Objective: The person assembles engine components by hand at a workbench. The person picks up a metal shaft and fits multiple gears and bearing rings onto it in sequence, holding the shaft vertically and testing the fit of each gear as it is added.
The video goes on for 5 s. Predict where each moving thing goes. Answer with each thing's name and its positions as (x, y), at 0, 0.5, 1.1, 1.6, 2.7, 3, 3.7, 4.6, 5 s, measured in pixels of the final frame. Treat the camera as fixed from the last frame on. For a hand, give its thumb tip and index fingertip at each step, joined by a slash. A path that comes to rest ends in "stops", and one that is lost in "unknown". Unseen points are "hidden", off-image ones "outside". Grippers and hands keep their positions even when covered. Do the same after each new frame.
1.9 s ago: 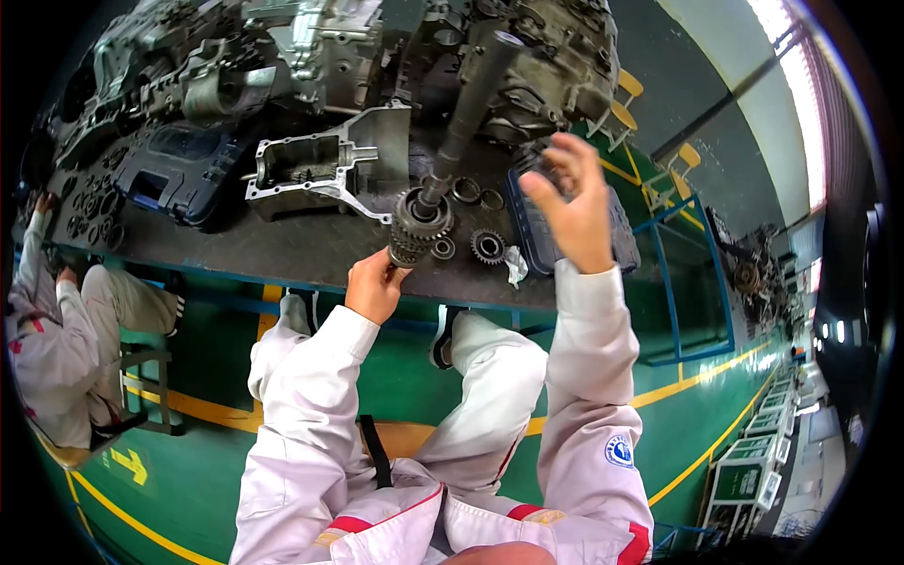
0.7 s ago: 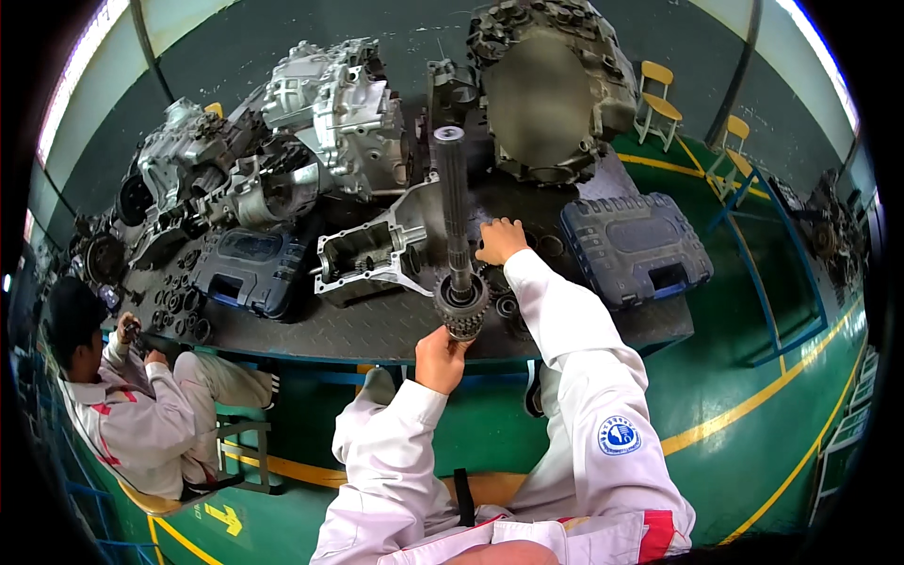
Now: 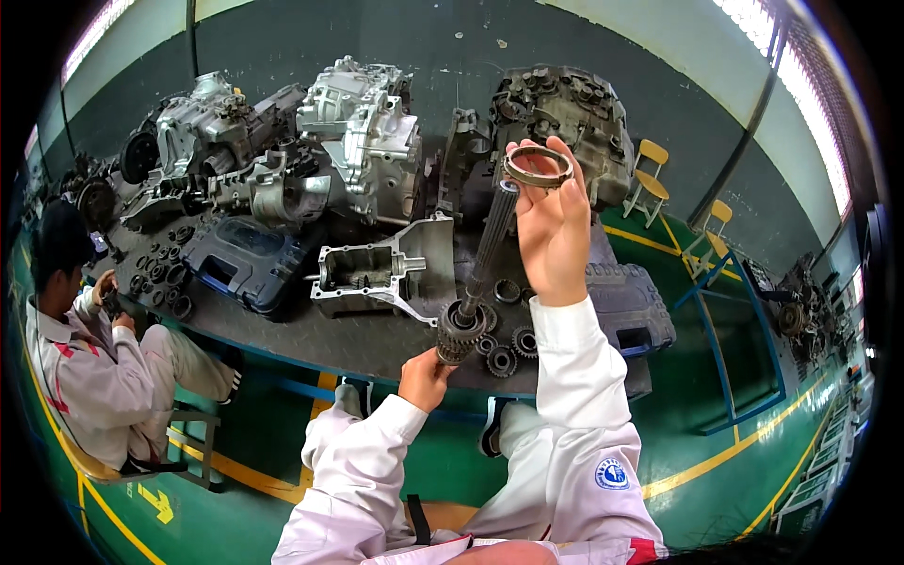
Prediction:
long splined metal gear shaft: (476, 282) (487, 282) (484, 281) (480, 280) (482, 283) (479, 280) (449, 275) (446, 278) (462, 279)
brass synchronizer ring: (538, 165) (490, 241) (462, 314) (461, 313) (462, 315) (465, 314) (454, 310) (457, 315) (464, 313)
dark splined synchronizer hub: (501, 362) (501, 362) (501, 362) (501, 362) (501, 362) (501, 362) (501, 361) (495, 361) (523, 341)
right hand: (573, 178)/(553, 137) (521, 254)/(526, 192) (478, 334)/(487, 286) (475, 340)/(479, 291) (475, 338)/(483, 285) (476, 334)/(487, 286) (493, 374)/(504, 335) (487, 379)/(499, 342) (513, 344)/(515, 338)

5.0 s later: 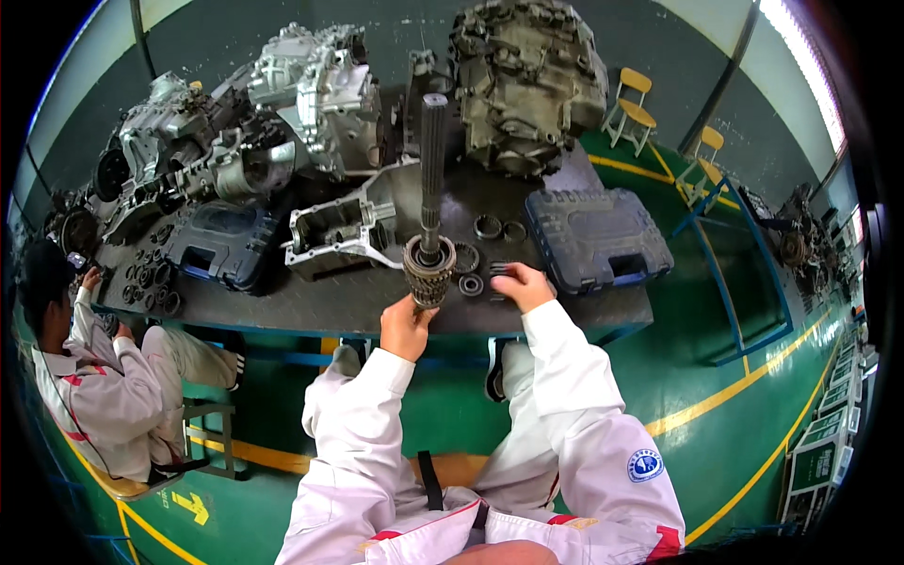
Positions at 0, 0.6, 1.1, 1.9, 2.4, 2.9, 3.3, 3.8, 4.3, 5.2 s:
long splined metal gear shaft: (429, 219) (437, 211) (456, 210) (499, 219) (502, 212) (497, 207) (492, 217) (447, 211) (434, 216) (403, 223)
brass synchronizer ring: (429, 253) (433, 251) (446, 243) (476, 245) (480, 239) (475, 236) (486, 246) hidden hidden hidden
dark splined synchronizer hub: (503, 275) (440, 68) (397, 140) (435, 251) (435, 245) (433, 243) (485, 237) (421, 243) (440, 247) (417, 256)
left hand: (431, 308)/(427, 299) (435, 306)/(429, 295) (436, 302)/(430, 290) (445, 306)/(444, 293) (447, 306)/(446, 289) (445, 304)/(445, 289) (447, 306)/(446, 294) (399, 299)/(399, 300) (421, 277)/(392, 208) (434, 292)/(397, 235)
right hand: (493, 280)/(497, 273) (446, 104)/(468, 61) (420, 170)/(435, 111) (457, 279)/(452, 219) (465, 267)/(456, 210) (458, 270)/(450, 209) (481, 206)/(475, 185) (443, 207)/(445, 199) (434, 218)/(437, 206) (499, 298)/(499, 258)

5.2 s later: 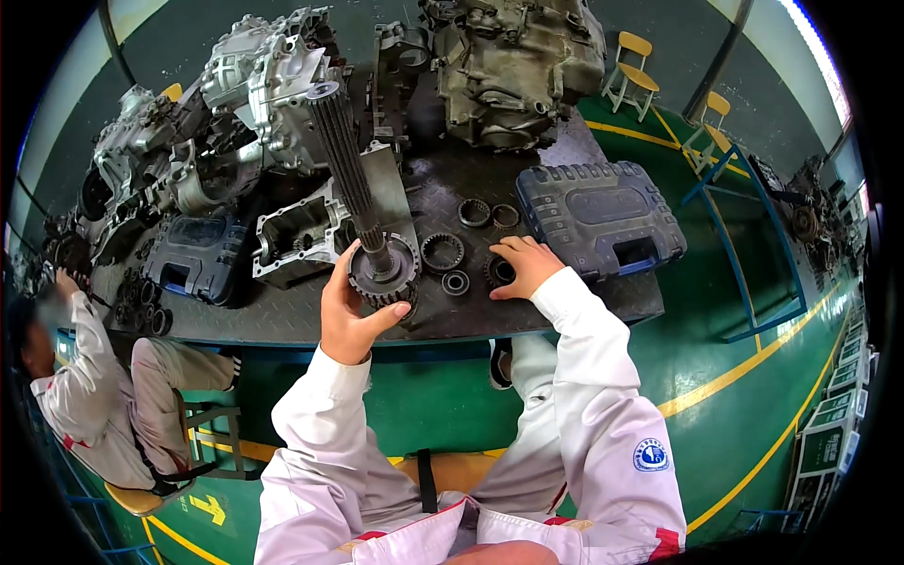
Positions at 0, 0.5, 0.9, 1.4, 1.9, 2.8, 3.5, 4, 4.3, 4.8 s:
long splined metal gear shaft: (369, 226) (393, 224) (405, 233) (376, 242) (388, 231) (379, 224) (365, 218) (376, 234) (392, 225) (398, 219)
dark splined synchronizer hub: (383, 267) (394, 266) (401, 272) (385, 281) (392, 277) (384, 269) (379, 265) (384, 274) (392, 272) (396, 264)
toothed steel gear: (503, 271) (501, 265) (454, 241) (491, 261) stops
brass synchronizer ring: (504, 216) (504, 216) (504, 216) (504, 216) (504, 216) (504, 216) (504, 216) (503, 214) (498, 208) (484, 192)
left hand: (406, 307)/(366, 238) (415, 305)/(381, 234) (418, 312)/(387, 238) (406, 323)/(374, 245) (414, 321)/(381, 242) (406, 311)/(372, 237) (400, 300)/(364, 233) (406, 315)/(372, 239) (416, 312)/(383, 237) (417, 303)/(385, 232)
right hand: (495, 294)/(494, 249) (499, 287)/(500, 247) (477, 264)/(476, 208) (488, 277)/(500, 238) (489, 239)/(502, 217) (439, 271)/(444, 226) (488, 229)/(496, 212) (504, 221)/(506, 217) (500, 219)/(506, 218) (508, 193)/(501, 193)

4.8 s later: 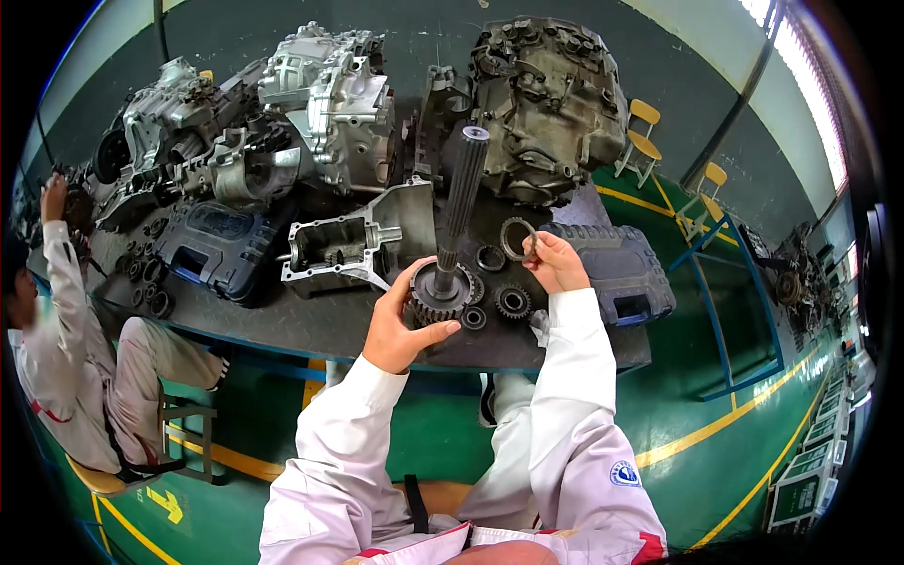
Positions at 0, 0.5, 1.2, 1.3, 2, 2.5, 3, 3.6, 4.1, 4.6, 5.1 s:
long splined metal gear shaft: (451, 250) (461, 248) (469, 253) (470, 256) (463, 255) (478, 263) (477, 265) (457, 256) (467, 254) (477, 251) (495, 247)
dark splined synchronizer hub: (442, 290) (447, 289) (452, 299) (452, 299) (443, 302) (454, 299) (454, 302) (441, 299) (446, 298) (452, 297) (459, 300)
toothed steel gear: (513, 301) (513, 301) (513, 301) (513, 301) (513, 301) (513, 301) (513, 301) (513, 301) (511, 299) (526, 254) (415, 156)
brass synchronizer ring: (518, 239) (536, 254) (473, 191) (460, 226) (441, 296) (448, 295) (449, 299) (437, 291) (440, 291) (444, 292) (449, 298)
right hand: (534, 243)/(527, 241) (587, 265)/(562, 264) (538, 175)/(508, 179) (521, 202)/(495, 209) (471, 301)/(475, 259) (444, 318)/(454, 242) (456, 326)/(452, 259) (531, 269)/(534, 274) (503, 316)/(514, 280) (533, 264)/(545, 225) (505, 202)/(531, 36)

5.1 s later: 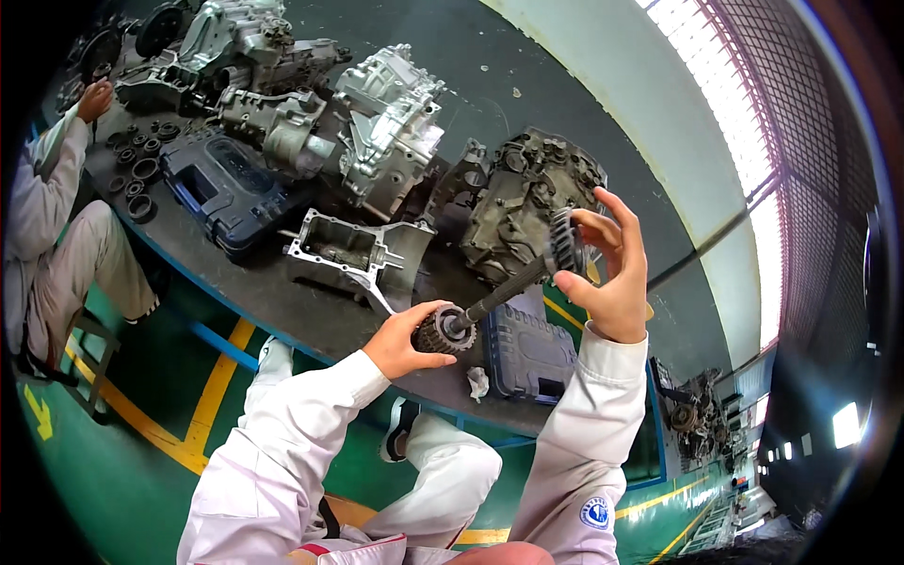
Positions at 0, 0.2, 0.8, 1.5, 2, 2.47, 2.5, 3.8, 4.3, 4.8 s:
long splined metal gear shaft: (489, 302) (478, 307) (497, 306) (464, 289) (421, 272) (415, 275) (415, 275) (424, 273) (422, 271) (429, 272)
toothed steel gear: (564, 243) (499, 265) (457, 311) (462, 307) (435, 305) (430, 305) (432, 305) (439, 300) stops
dark steel synchronizer sleeve: hidden hidden hidden hidden (411, 325) (426, 314) (429, 312) (438, 340) (446, 338) (414, 368)
left hand: (450, 362)/(450, 304) (448, 360)/(447, 301) (461, 357)/(448, 302) (442, 349)/(435, 300) (421, 348)/(410, 302) (414, 347)/(407, 300) (415, 347)/(408, 300) (425, 343)/(414, 299) stops
right hand: (555, 277)/(600, 191) (513, 300)/(544, 201) (458, 355)/(487, 266) (444, 312)/(450, 304) (399, 340)/(418, 312) (414, 323)/(432, 306) (419, 319)/(436, 303) (430, 351)/(447, 328) (434, 351)/(456, 318) (414, 382)/(422, 340)

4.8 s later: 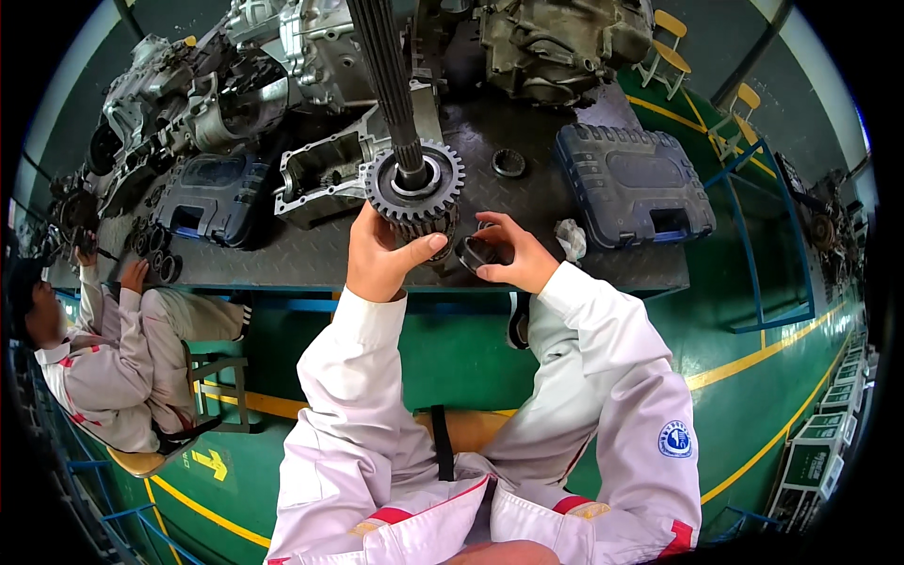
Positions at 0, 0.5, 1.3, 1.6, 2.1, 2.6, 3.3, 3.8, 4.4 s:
long splined metal gear shaft: (405, 145) (428, 151) (438, 161) (452, 158) (458, 143) (497, 151) (493, 151) (483, 141) (483, 140)
toothed steel gear: (414, 179) (432, 183) (439, 189) (452, 187) (463, 167) (492, 184) (490, 181) (483, 173) (484, 173)
dark steel synchronizer sleeve: (479, 256) (470, 263) (471, 269) (471, 272) (475, 266) (484, 271) (470, 264) (487, 242) (500, 229)
left hand: (444, 240)/(415, 188) (456, 246)/(425, 188) (466, 251)/(431, 187) (479, 251)/(445, 180) (490, 229)/(462, 174) (510, 241)/(487, 181) (509, 238)/(478, 174) (504, 231)/(477, 171) (500, 227)/(479, 166)
right hand: (481, 275)/(479, 216) (473, 285)/(463, 230) (443, 265)/(435, 241) (452, 263)/(448, 239) (476, 250)/(469, 232) (482, 293)/(491, 235) (462, 286)/(483, 238) (464, 265)/(496, 190) (470, 251)/(512, 173)

